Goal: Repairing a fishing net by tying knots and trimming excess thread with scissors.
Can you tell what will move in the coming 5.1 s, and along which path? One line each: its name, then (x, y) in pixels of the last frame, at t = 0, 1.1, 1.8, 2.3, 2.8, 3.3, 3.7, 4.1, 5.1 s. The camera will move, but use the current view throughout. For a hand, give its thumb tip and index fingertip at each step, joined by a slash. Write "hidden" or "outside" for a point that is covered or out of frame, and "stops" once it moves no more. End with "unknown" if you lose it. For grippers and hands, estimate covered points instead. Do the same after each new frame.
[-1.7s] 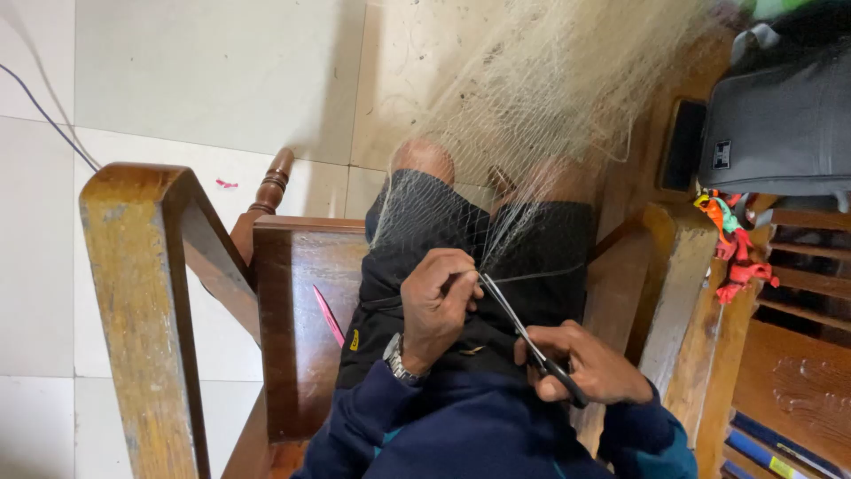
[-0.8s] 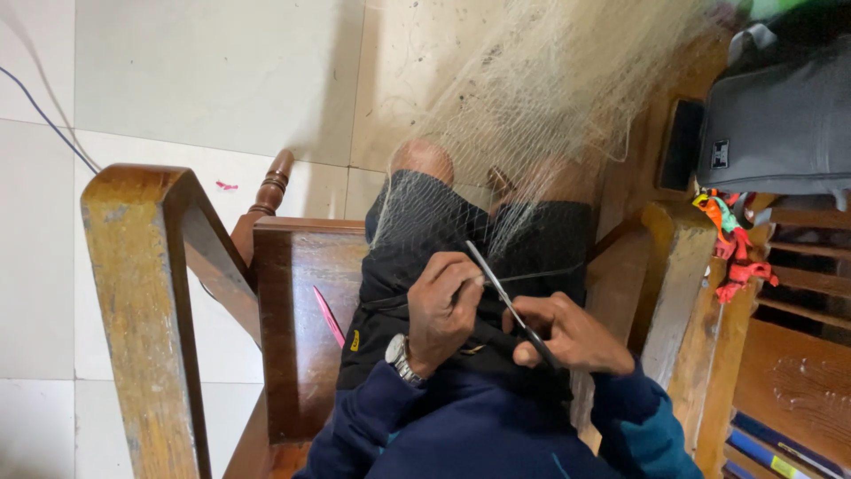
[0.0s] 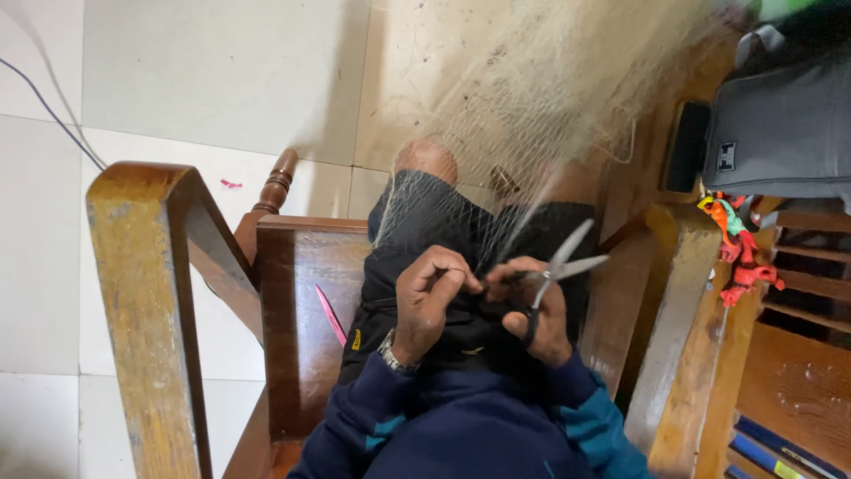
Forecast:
black-handled scissors: (548, 275) (603, 293) (601, 294) (600, 293) (598, 281) (592, 302) (506, 376) (495, 361) (485, 346)
pale fishing net: (532, 120) (540, 136) (533, 135) (534, 132) (530, 131) (513, 120) stops
left hand: (462, 269)/(466, 283) (441, 305)/(448, 289) (474, 280)/(470, 256) (474, 316)/(475, 292) (465, 310)/(458, 291) (464, 309)/(463, 310) stops
right hand: (505, 322)/(503, 269) (566, 334)/(569, 282) (564, 338)/(566, 284) (562, 338)/(564, 285) (563, 326)/(562, 275) (549, 346)/(558, 295) (523, 426)/(489, 407) (519, 381)/(477, 387) (496, 369)/(467, 373)

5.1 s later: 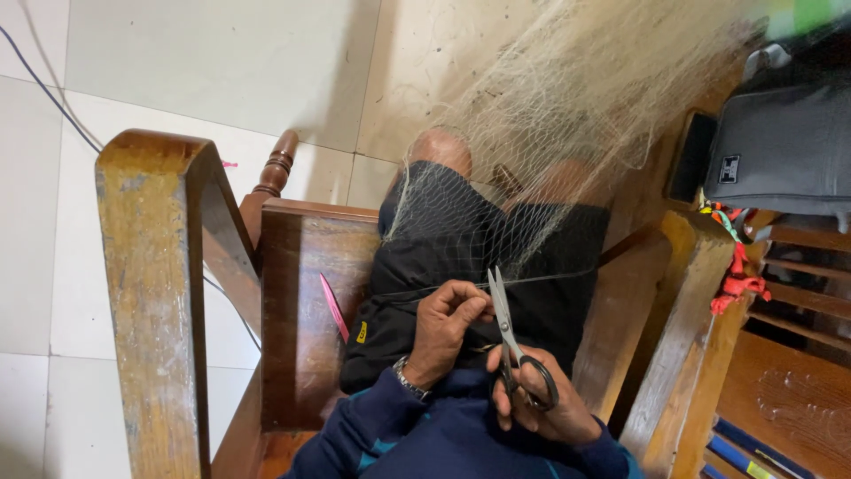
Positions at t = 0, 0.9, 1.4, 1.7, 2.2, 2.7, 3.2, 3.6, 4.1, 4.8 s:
right hand: (525, 365)/(488, 368) (512, 386)/(486, 385) (523, 383)/(494, 382) (517, 374)/(489, 373) (511, 366)/(485, 366) (497, 379)/(480, 379) (511, 378)/(493, 380) (504, 369)/(498, 368) (500, 376)/(505, 372) (502, 375)/(501, 377)

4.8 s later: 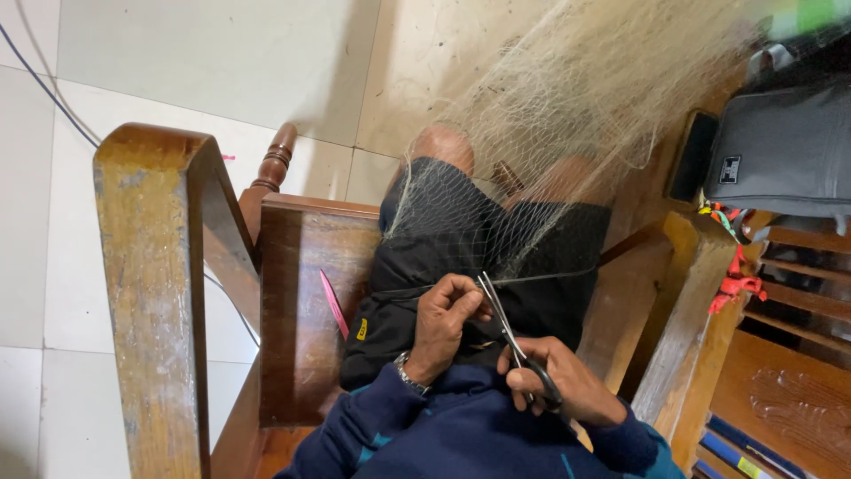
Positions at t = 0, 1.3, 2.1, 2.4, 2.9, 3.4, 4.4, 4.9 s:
black-handled scissors: (512, 342) (538, 338) (557, 297) (571, 292) (564, 305) (567, 305) (597, 286) (613, 296)
pale fishing net: (558, 117) (546, 113) (547, 114) (563, 108) (562, 111) (568, 115) (571, 116) (580, 119)
left hand: (480, 294)/(478, 298) (494, 316)/(496, 278) (486, 310)/(486, 284) (476, 301)/(477, 300) (472, 289)/(467, 288) (468, 287)/(458, 290) (439, 267)/(432, 267) (440, 263)/(434, 262)
right hand: (503, 376)/(501, 377) (520, 375)/(511, 360) (522, 330)/(528, 304) (534, 323)/(541, 302) (535, 340)/(538, 312) (536, 341)/(540, 311) (559, 315)/(577, 277) (574, 316)/(589, 292)

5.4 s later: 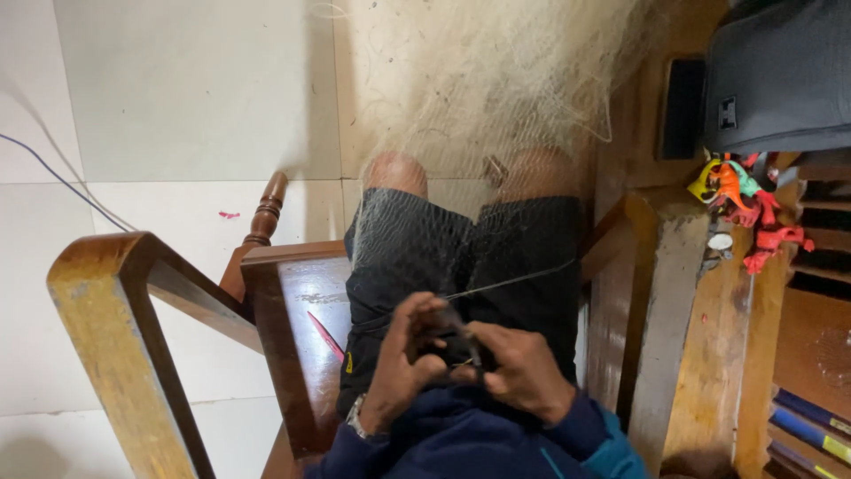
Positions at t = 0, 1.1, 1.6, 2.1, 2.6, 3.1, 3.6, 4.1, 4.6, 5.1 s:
black-handled scissors: (459, 335) (300, 372) (306, 357) (315, 346) (266, 370) (212, 405) (248, 357) (262, 366) stops
pink netting needle: (326, 335) (326, 335) (326, 335) (326, 335) (326, 335) (326, 335) (326, 335) (326, 333) (323, 326) (289, 363)
pale fishing net: (492, 113) (482, 111) (493, 115) (495, 123) (499, 123) (486, 132) (474, 130) (500, 114) (503, 114) (495, 121)
left hand: (448, 360)/(429, 297) (390, 324)/(405, 296) (392, 318)/(404, 289) (393, 315)/(404, 288) (365, 337)/(390, 308) (287, 359)/(298, 356) (299, 350)/(275, 347) (325, 336)/(312, 332) (320, 336)/(319, 335) (260, 351)/(261, 356)
right hand: (473, 370)/(463, 334) (513, 286)/(516, 266) (533, 294)/(551, 250) (531, 291)/(542, 294) (533, 292)/(546, 292) (532, 291)/(544, 290) (526, 289)/(540, 282) stops

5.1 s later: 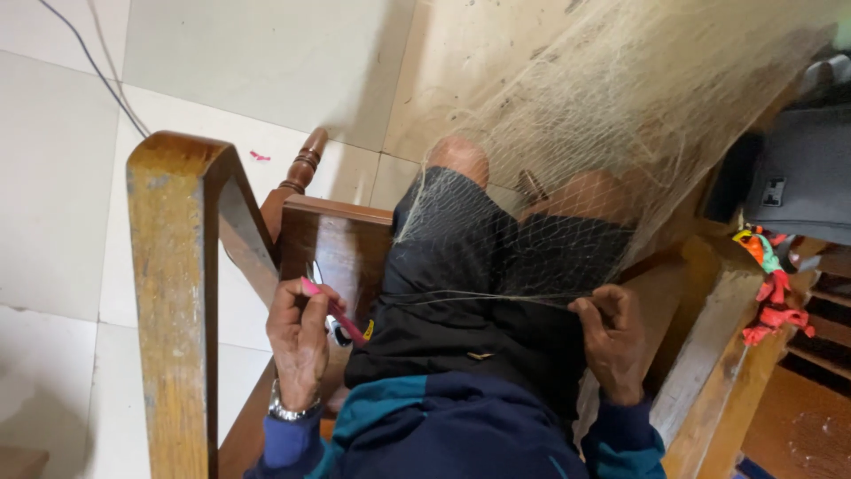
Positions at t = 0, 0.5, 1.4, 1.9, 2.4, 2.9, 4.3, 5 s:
pink netting needle: (334, 313) (343, 328) (529, 323) (517, 351) (521, 365) (525, 359) (646, 329) (615, 307)
left hand: (317, 292)/(318, 297) (367, 301)/(370, 310) (534, 335)/(549, 315) (522, 358)/(539, 344) (525, 373)/(543, 361) (523, 367)/(544, 355) (526, 360)/(539, 333) (521, 340)/(528, 342)
right hand: (583, 301)/(594, 299) (581, 298)/(594, 293) (592, 304)/(601, 310) (587, 299)/(594, 296) (582, 302)/(590, 287) (585, 294)/(593, 280) (694, 322)/(685, 314) (594, 306)/(584, 296)

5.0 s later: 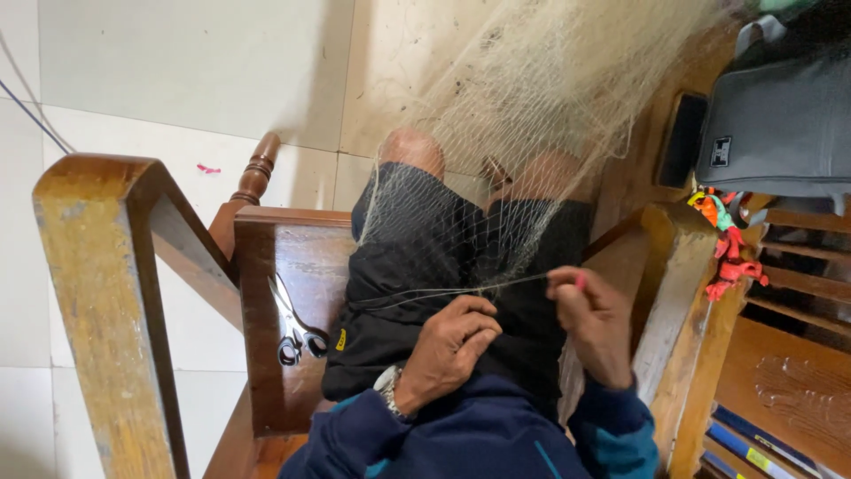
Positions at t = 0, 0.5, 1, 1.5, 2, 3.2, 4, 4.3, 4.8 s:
pink netting needle: (580, 285) (546, 302) (555, 315) (552, 315) (546, 314) (637, 306) (566, 277) (538, 277) (500, 299)
left hand: (491, 330)/(499, 332) (489, 331)/(499, 331) (491, 295)/(499, 295) (507, 281)/(518, 285) (491, 290)/(503, 295) (483, 284)/(482, 295) (484, 285)/(485, 298) (485, 291)/(494, 298) (488, 316)/(495, 323)
right hand: (560, 286)/(549, 277) (532, 283)/(529, 295) (541, 295)/(540, 302) (539, 296)/(538, 303) (529, 296)/(529, 305) (646, 294)/(635, 278) (575, 290)/(561, 272) (554, 272)/(544, 266) (495, 296)/(503, 300)

